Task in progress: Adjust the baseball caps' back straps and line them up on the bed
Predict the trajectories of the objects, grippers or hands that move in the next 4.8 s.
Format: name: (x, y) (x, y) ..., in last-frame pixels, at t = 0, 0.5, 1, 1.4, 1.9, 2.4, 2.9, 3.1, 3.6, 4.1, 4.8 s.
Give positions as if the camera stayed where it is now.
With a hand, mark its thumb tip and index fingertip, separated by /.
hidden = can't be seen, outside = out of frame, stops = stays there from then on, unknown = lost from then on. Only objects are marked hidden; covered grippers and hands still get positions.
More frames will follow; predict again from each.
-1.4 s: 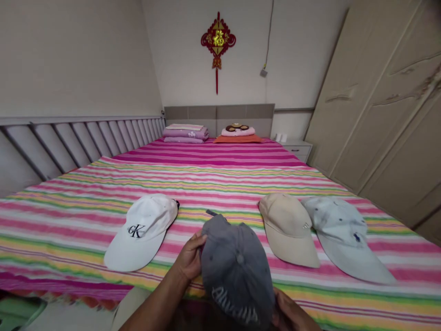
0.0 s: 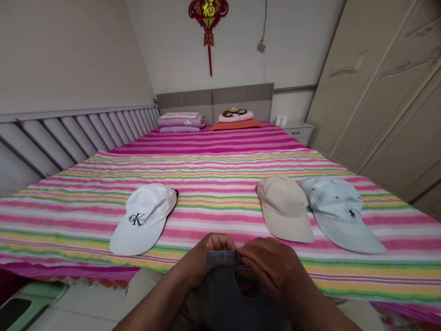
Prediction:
gray baseball cap with white lettering: (233, 299) (230, 296) (239, 296) (231, 291) (237, 292) (240, 293) (233, 292) (233, 293) (235, 296) (240, 297) (236, 284)
left hand: (237, 256)/(235, 255) (237, 253)/(230, 253) (238, 248)/(232, 253) (237, 254)/(229, 256) (238, 255)/(233, 259) (242, 254)/(235, 259) (238, 254)/(230, 256) (238, 253)/(231, 257) (240, 255)/(233, 260) (240, 263)/(236, 263) (216, 242)/(217, 245)
right hand: (247, 257)/(236, 256) (249, 254)/(237, 256) (251, 243)/(247, 253) (242, 264)/(230, 256) (244, 254)/(240, 260) (246, 248)/(249, 259) (245, 261)/(232, 252) (247, 256)/(237, 255) (247, 259)/(239, 256) (248, 249)/(251, 265) (270, 227)/(270, 248)

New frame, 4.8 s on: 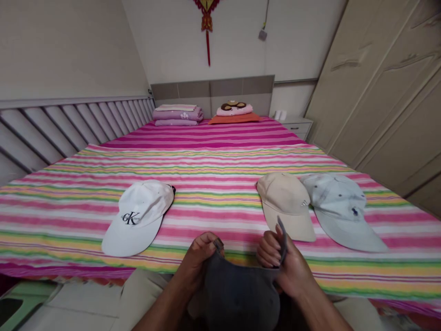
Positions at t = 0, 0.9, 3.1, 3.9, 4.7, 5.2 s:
gray baseball cap with white lettering: (241, 294) (228, 265) (139, 216) stops
beige baseball cap: (285, 203) (285, 203) (286, 203) (248, 249) (264, 288) (265, 294)
left hand: (217, 245)/(218, 248) (188, 261)/(194, 250) unknown
right hand: (275, 229)/(275, 251) (278, 220)/(273, 216) (301, 230)/(304, 226) (299, 264)/(280, 267) (268, 241)/(269, 254) (265, 248)/(270, 261)

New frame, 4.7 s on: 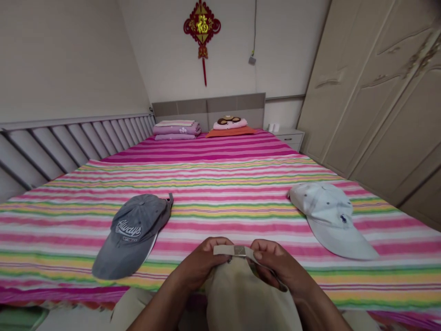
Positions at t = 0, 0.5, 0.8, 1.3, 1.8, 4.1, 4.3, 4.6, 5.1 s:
beige baseball cap: (249, 296) (250, 301) (248, 300) (243, 292) (249, 289) (137, 222) (133, 227) stops
pale blue Polo baseball cap: (330, 215) (330, 215) (330, 215) (330, 215) (330, 215) (328, 212) (320, 208) (266, 221) (224, 272)
left hand: (232, 258)/(232, 248) (235, 264)/(235, 257) (236, 260)/(236, 258) (221, 239)/(221, 246) (219, 253)/(228, 258) (133, 257)/(134, 252) (144, 257)/(141, 249) (207, 233)/(222, 238) (205, 226)/(210, 224)
right hand: (254, 249)/(257, 263) (251, 256)/(257, 270) (246, 256)/(252, 270) (265, 259)/(257, 258) (273, 270)/(262, 245) (346, 246)/(358, 245) (325, 237)/(335, 232) (281, 254)/(277, 242) (275, 272)/(257, 275)

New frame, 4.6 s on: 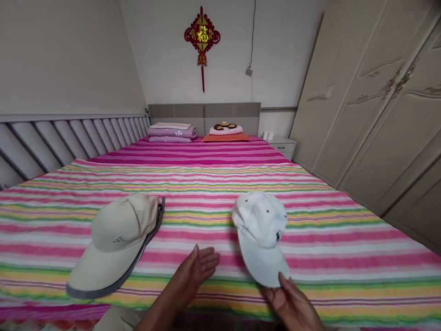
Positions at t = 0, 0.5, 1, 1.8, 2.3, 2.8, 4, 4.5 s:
pale blue Polo baseball cap: (261, 233) (220, 290) (219, 326) outside (227, 329) (229, 326) (225, 313) (237, 299)
left hand: (199, 244)/(215, 249) (198, 236)/(203, 234) (210, 267)/(211, 251) (219, 269)/(220, 262) (219, 266)/(226, 260) (218, 270)/(225, 264) (208, 244)/(211, 246) outside/(209, 330)
right hand: (276, 268)/(272, 254) (271, 289)/(252, 292) (238, 261)/(240, 277) (235, 266)/(237, 277) (235, 266)/(236, 276) (235, 265)/(238, 274) (252, 275)/(258, 267) (258, 235)/(264, 235)

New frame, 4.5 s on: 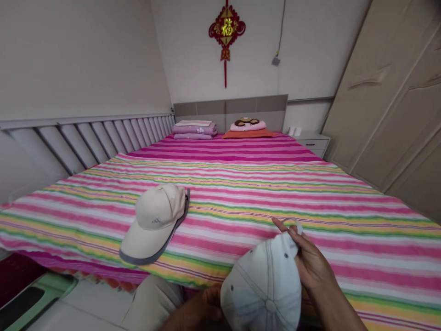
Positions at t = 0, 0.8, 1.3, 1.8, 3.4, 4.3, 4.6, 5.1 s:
gray baseball cap with white lettering: (154, 257) (154, 257) (154, 257) (154, 257) (154, 257) (154, 257) (159, 245) (164, 242)
beige baseball cap: (156, 218) (156, 218) (156, 218) (156, 218) (156, 218) (156, 218) (166, 221) (173, 221)
pale blue Polo baseball cap: (263, 287) (158, 178) (154, 210) (151, 209) (153, 210) (153, 210) (152, 212) (158, 212)
left hand: (226, 319)/(235, 309) (136, 191)/(139, 182) (131, 208)/(131, 203) (127, 211)/(128, 211) (145, 256)/(153, 232) (140, 256)/(138, 255) (145, 242)/(139, 232) (146, 244)/(142, 231)
right hand: (287, 230)/(294, 232) (278, 253)/(275, 249) (277, 254)/(274, 251) (279, 256)/(276, 253) (276, 255)/(274, 255) (246, 272)/(245, 277) (249, 264)/(249, 267) (252, 260)/(253, 265)

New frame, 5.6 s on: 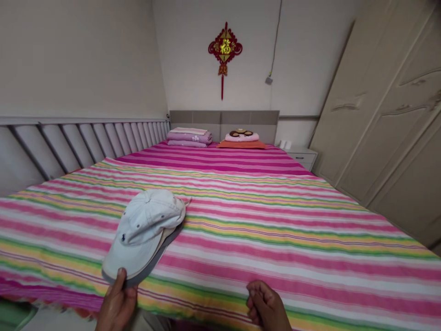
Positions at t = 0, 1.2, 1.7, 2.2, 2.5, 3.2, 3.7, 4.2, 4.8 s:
gray baseball cap with white lettering: (151, 266) (153, 262) (152, 251) stops
left hand: (127, 269)/(124, 257) (128, 272)/(127, 264) (149, 241)/(143, 226) (146, 230)/(145, 216) (143, 230)/(142, 216) (209, 304)/(210, 315) (201, 258)/(204, 275) (203, 232)/(197, 257) (200, 234)/(192, 257)

